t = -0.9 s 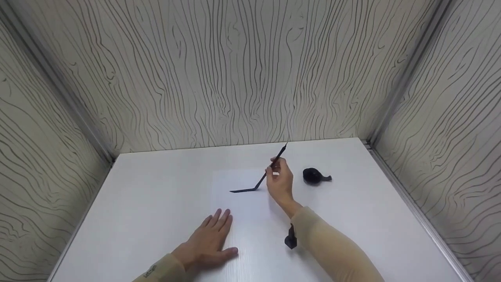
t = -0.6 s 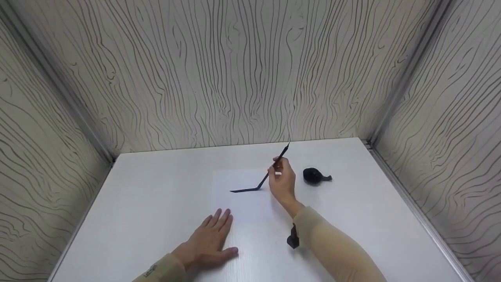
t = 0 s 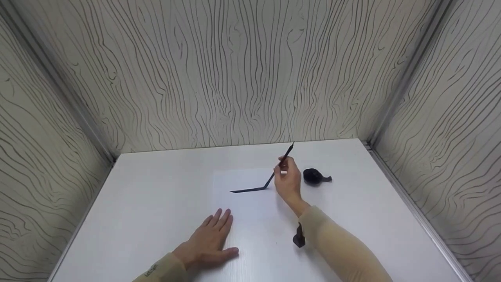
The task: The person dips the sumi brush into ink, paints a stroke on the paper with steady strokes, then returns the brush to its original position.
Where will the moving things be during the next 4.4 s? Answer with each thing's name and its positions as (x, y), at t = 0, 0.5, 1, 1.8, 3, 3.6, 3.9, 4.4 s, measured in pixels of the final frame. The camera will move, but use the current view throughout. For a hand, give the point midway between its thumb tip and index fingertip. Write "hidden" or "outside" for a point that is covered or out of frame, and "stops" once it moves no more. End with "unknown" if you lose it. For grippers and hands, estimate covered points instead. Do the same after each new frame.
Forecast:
black sumi brush: (279, 164) (282, 165) (284, 165) (298, 156) (320, 148) (318, 155) (315, 165) (319, 176)
right hand: (283, 170) (285, 170) (287, 169) (303, 159) (324, 154) (323, 161) (322, 169) (323, 186)

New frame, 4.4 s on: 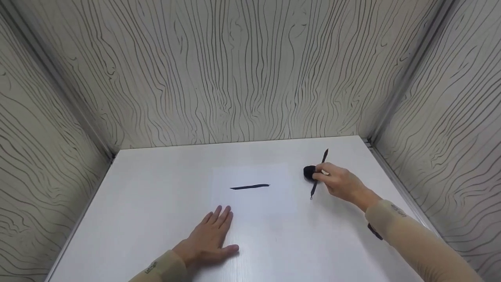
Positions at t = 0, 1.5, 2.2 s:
black sumi brush: (319, 173) (327, 195) (329, 196)
right hand: (323, 183) (334, 204) (335, 204)

